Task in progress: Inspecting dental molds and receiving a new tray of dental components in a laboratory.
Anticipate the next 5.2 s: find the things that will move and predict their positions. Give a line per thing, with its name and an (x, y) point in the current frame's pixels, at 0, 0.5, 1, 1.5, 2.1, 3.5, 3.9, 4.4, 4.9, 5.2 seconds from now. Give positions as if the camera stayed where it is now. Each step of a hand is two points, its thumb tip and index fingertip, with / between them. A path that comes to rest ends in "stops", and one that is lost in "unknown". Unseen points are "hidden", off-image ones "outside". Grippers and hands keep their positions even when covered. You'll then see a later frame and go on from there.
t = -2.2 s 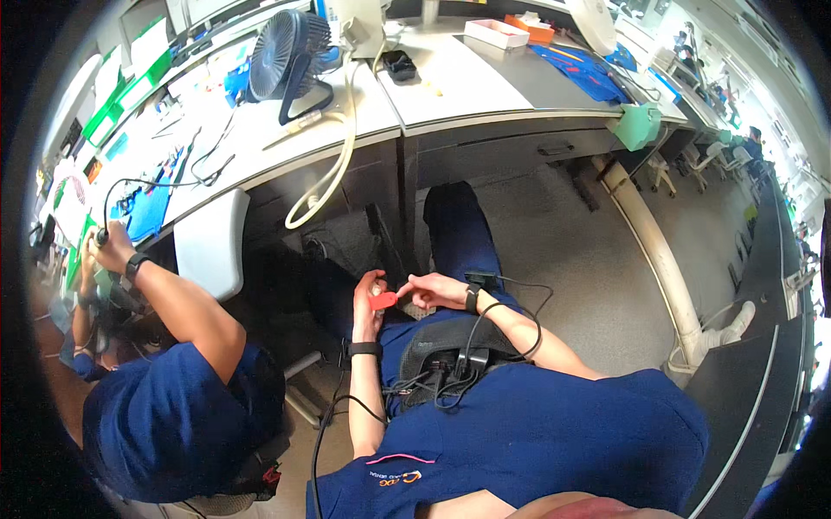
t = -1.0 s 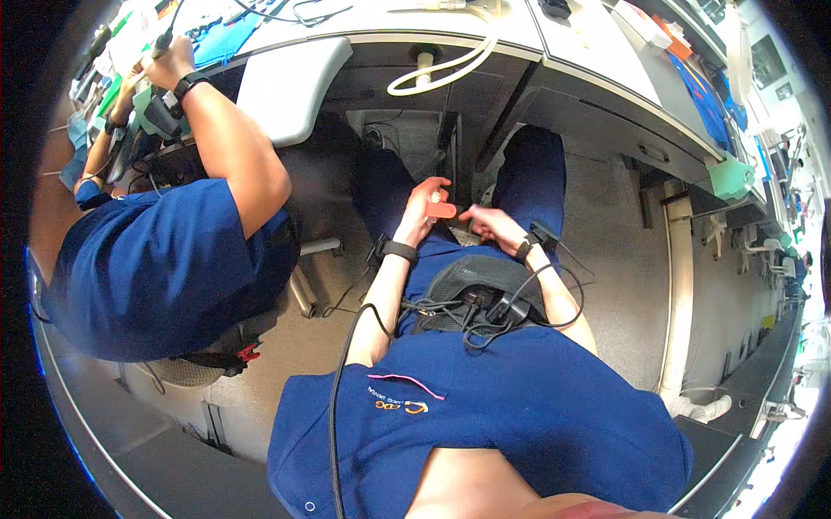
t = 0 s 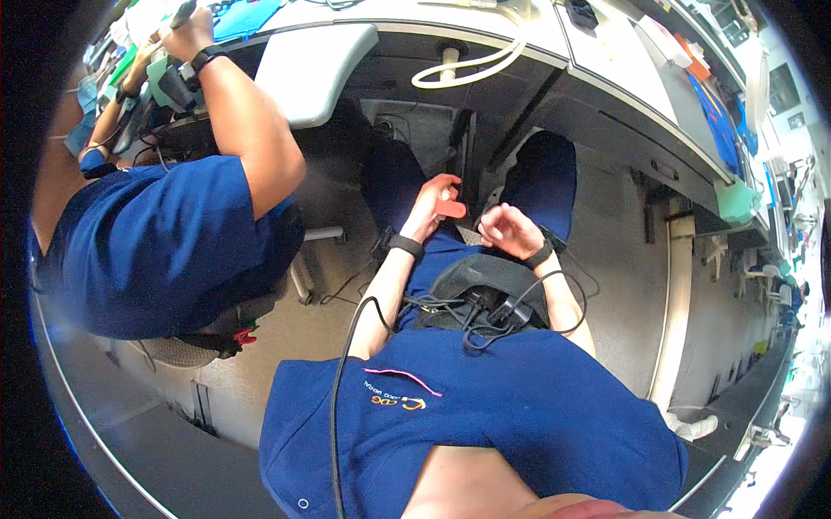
left hand: (448, 178)/(458, 180) (458, 185)/(466, 189) (455, 186)/(462, 192) (455, 185)/(463, 190) (459, 189)/(466, 196) (456, 186)/(461, 195) (460, 190)/(465, 199) (462, 179)/(467, 197) (464, 191)/(464, 197) (462, 194)/(465, 199)
right hand: (498, 208)/(475, 215) (470, 216)/(462, 230) (458, 227)/(453, 236) (459, 220)/(455, 233) (455, 224)/(456, 239) stops

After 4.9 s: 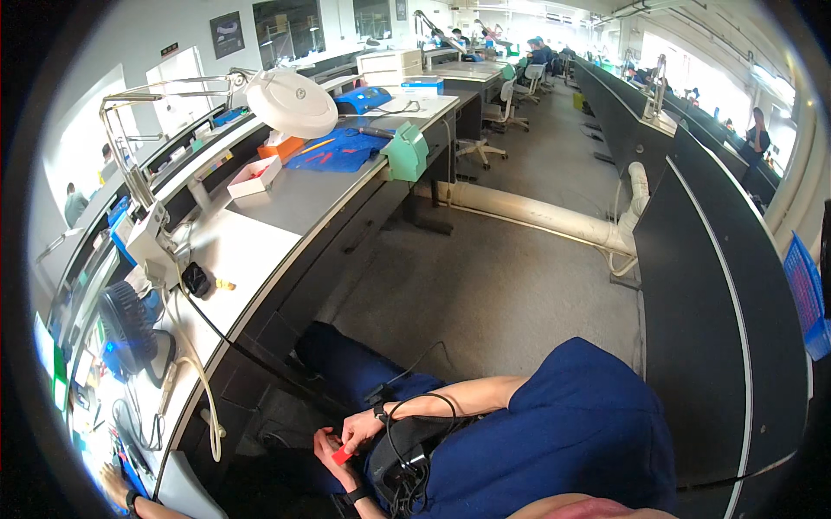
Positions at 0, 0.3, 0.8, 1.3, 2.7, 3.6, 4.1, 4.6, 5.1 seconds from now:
small flat red wax piece: (340, 457) (342, 457) (338, 457) (339, 455) (350, 450) (352, 446) (352, 447) (351, 450) (362, 446)
left hand: (325, 433)/(332, 433) (328, 435)/(334, 433) (333, 439)/(331, 432) (333, 441)/(329, 432) (323, 431)/(330, 427) (312, 434)/(325, 423) (318, 432)/(320, 421) (326, 433)/(333, 425) (340, 426)/(346, 420)
right hand: (347, 456)/(360, 455) (349, 458)/(362, 457) (339, 451)/(355, 456) (340, 447)/(358, 452) (338, 432)/(360, 446) (337, 431)/(359, 444) (338, 430)/(360, 445) (339, 435)/(361, 447) (354, 449)/(369, 447)

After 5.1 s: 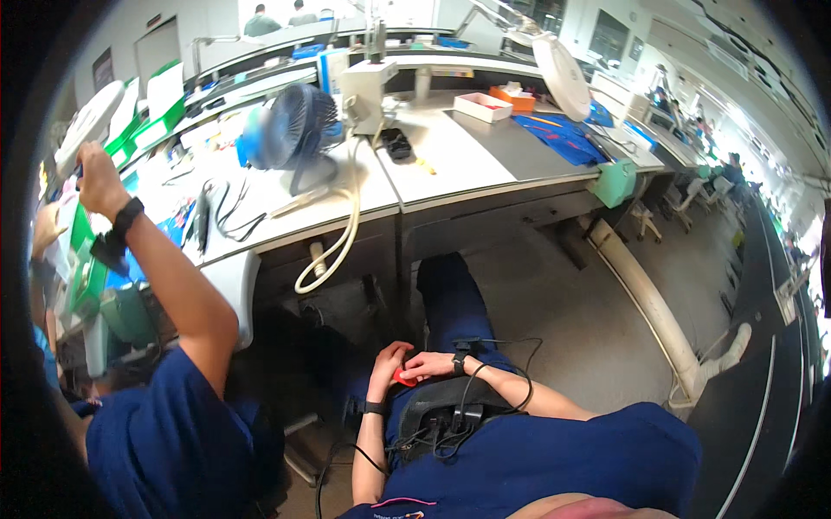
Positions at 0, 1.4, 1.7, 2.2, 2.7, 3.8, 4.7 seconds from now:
small flat red wax piece: (405, 376) (418, 364) (417, 365) (395, 353) (400, 354) stops
left hand: (400, 348)/(409, 347) (408, 342)/(415, 340) (407, 340)/(414, 339) (384, 334)/(393, 332) (389, 332)/(398, 332) (392, 337)/(401, 336) (395, 336)/(405, 337)
right hand: (402, 374)/(412, 382) (409, 360)/(409, 363) stops

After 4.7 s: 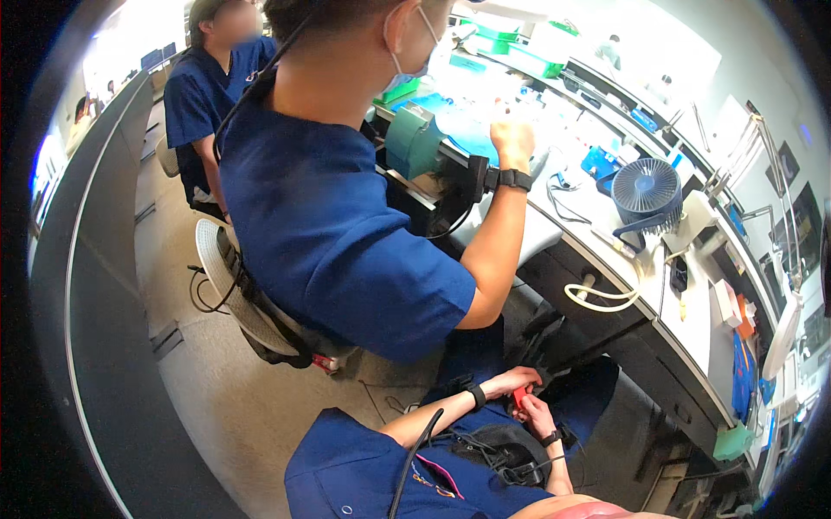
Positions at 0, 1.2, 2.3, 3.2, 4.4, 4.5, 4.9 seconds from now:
left hand: (537, 379)/(539, 387) (535, 386)/(537, 388) (535, 386)/(538, 391) (531, 374)/(537, 378) (524, 365)/(529, 370) stops

